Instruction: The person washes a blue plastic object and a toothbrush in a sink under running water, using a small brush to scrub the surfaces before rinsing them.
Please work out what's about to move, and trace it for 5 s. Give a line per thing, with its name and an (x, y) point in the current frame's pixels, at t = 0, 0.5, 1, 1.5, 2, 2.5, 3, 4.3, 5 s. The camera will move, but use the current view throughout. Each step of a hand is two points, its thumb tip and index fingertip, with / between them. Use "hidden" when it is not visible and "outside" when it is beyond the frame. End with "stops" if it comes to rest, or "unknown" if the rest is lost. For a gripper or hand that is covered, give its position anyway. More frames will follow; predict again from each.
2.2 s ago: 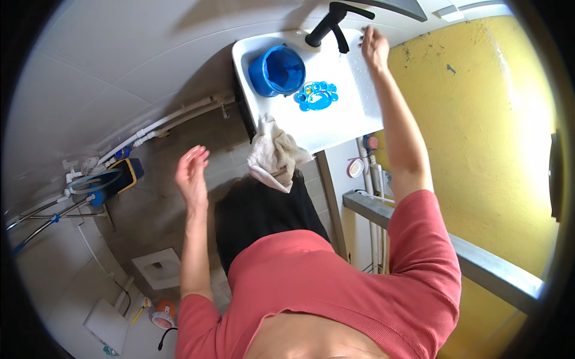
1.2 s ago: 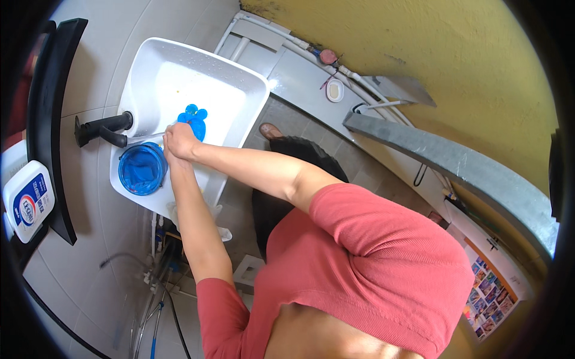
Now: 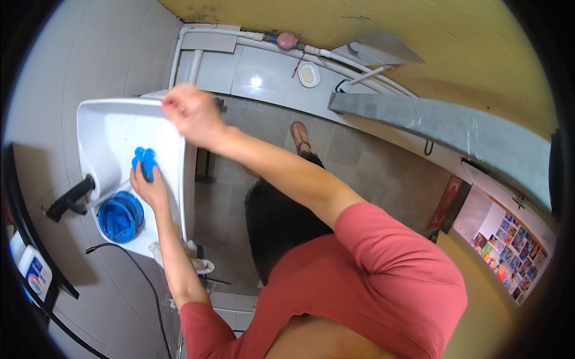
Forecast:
blue plastic paint palette: (146, 164) (144, 175) (143, 186) (141, 151) (146, 154) (151, 155) (141, 151) (154, 155) (156, 158)
pink toothbrush: (297, 66) (296, 69) (283, 81) (253, 48) (153, 155) (159, 141) (146, 140) (147, 164) (155, 168)
left hand: (153, 167)/(139, 161) (146, 192)/(131, 182) (148, 183)/(132, 176) (154, 149)/(135, 152) (170, 167)/(150, 162) (173, 183)/(161, 182) (174, 172)/(157, 165) (178, 164)/(166, 154) (175, 162)/(169, 156)
right hand: (174, 107)/(173, 105) (290, 69)/(295, 63) (283, 80)/(280, 78) (258, 48)/(251, 39) (166, 149)/(156, 144) (163, 145)/(167, 146) (151, 144)/(152, 147) (158, 160)/(156, 158) (162, 159)/(159, 157)

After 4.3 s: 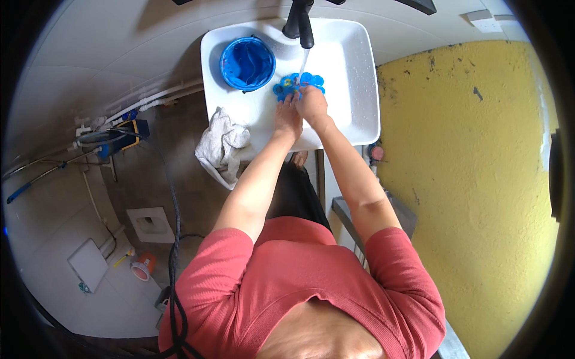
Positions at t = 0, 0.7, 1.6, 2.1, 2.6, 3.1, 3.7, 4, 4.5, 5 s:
blue plastic paint palette: (298, 86) (297, 89) (296, 95) (299, 99) (302, 96) (303, 102) (298, 96) stops
pink toothbrush: (301, 86) (297, 94) (302, 94) (308, 88) (290, 102) (303, 84) (306, 97) (328, 98) (343, 57) (323, 98)
left hand: (297, 112)/(301, 98) (301, 110)/(300, 100) (295, 114)/(300, 105) (298, 115)/(299, 107) (293, 120)/(299, 110) (290, 122)/(302, 110) (294, 116)/(302, 106) (296, 118)/(303, 108) (290, 119)/(303, 109) (301, 116)/(305, 110)
right hand: (301, 94)/(299, 90) (303, 98)/(300, 92) (313, 101)/(304, 93) (316, 94)/(310, 88) (298, 107)/(291, 105) (317, 93)/(306, 82) (307, 103)/(303, 98) (340, 103)/(335, 79) (363, 59)/(351, 23) (331, 108)/(326, 103)

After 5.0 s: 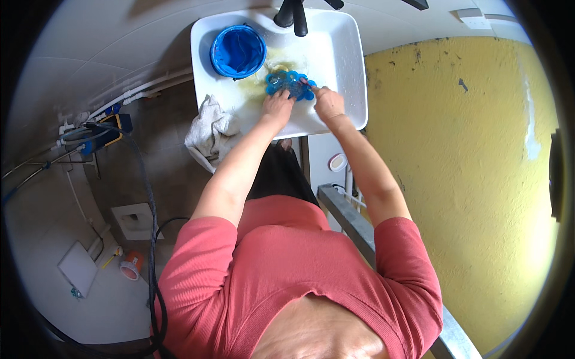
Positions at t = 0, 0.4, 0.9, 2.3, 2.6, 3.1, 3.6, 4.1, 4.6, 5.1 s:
pink toothbrush: (313, 87) (314, 90) (320, 89) (292, 82) (291, 82) (293, 87) (316, 86) (318, 89) (299, 78) (296, 82)
left hand: (290, 104)/(294, 98) (291, 102)/(294, 97) (291, 103)/(295, 98) (292, 103)/(292, 96) (292, 99)/(293, 96) (291, 99)/(290, 90) (274, 97)/(286, 91) (286, 110)/(296, 102) (286, 103)/(295, 95) (290, 99)/(293, 93)
right hand: (320, 97)/(315, 91) (321, 103)/(316, 96) (326, 102)/(321, 94) (296, 89)/(295, 86) (296, 88)/(290, 88) (294, 86)/(290, 88) (330, 97)/(320, 88) (327, 99)/(319, 87) (310, 89)/(303, 84) (298, 84)/(295, 88)

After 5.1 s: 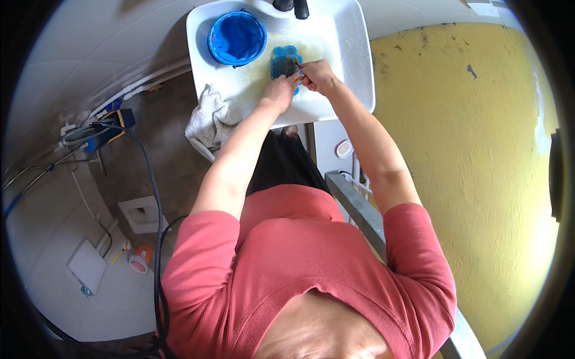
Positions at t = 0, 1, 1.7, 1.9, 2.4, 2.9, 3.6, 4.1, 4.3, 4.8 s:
pink toothbrush: (299, 68) (320, 68) (316, 56) (314, 66) (304, 61) (305, 66) (294, 76) (294, 86) (296, 71) (298, 87)
left hand: (293, 86)/(296, 81) (282, 92)/(296, 85) (281, 97)/(296, 89) (281, 96)/(297, 88) (280, 96)/(298, 86) (286, 96)/(299, 85) (290, 95)/(290, 87) (285, 98)/(283, 95) stops
right hand: (301, 71)/(298, 75) (336, 70)/(333, 69) (323, 60)/(320, 60) (323, 75)/(318, 70) (315, 64)/(309, 65) (312, 70)/(307, 70) (306, 87)/(297, 77) (308, 96)/(296, 87) (307, 85)/(297, 75) (311, 96)/(304, 92)

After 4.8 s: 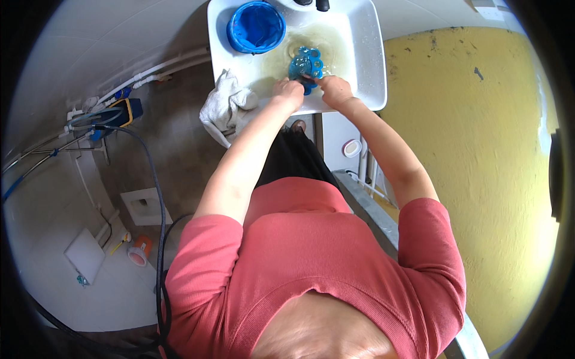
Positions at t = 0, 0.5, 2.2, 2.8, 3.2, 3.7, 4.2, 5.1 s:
blue plastic paint palette: (306, 68) (306, 69) (292, 67) (292, 68) (298, 66) (294, 66) (283, 65) (281, 70)
pink toothbrush: (314, 79) (323, 62) (309, 53) (312, 58) (314, 59) (314, 61) (298, 71) (299, 60)
left hand: (301, 90)/(297, 88) (298, 88)/(301, 87) (294, 86)/(296, 84) (293, 90)/(299, 87) (294, 88)/(300, 85) (299, 87)/(301, 85) (291, 86)/(293, 83) (282, 89)/(287, 81)
right hand: (326, 89)/(319, 84) (334, 75)/(327, 68) (321, 53)/(320, 55) (325, 61)/(323, 62) (323, 60)/(317, 62) (329, 68)/(326, 66) (302, 70)/(300, 73) (310, 67)/(307, 67)

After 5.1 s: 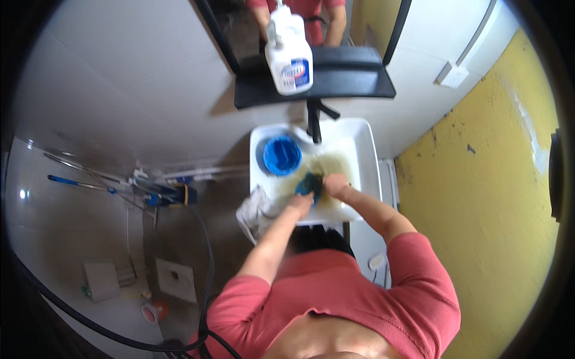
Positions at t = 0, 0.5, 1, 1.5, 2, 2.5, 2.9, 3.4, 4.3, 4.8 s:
pink toothbrush: (322, 180) (324, 187) (328, 179) (327, 181) (335, 189) (324, 186) (330, 179) (324, 177) (337, 184) (325, 172)
left hand: (308, 203)/(314, 197) (305, 204)/(313, 201) (307, 205)/(316, 202) (304, 207)/(313, 201) (305, 205)/(317, 200) (308, 205)/(318, 200) (311, 202)/(319, 198) (312, 203)/(320, 199) (308, 204)/(306, 196) (293, 193)/(293, 191)
right hand: (330, 186)/(329, 186) (324, 181)/(322, 184) (333, 191)/(331, 190) (332, 190)/(332, 187) (340, 192)/(336, 187) (330, 191)/(327, 191) (332, 184)/(331, 184) (328, 182)/(327, 180) (340, 189)/(338, 186) (332, 180)/(329, 174)

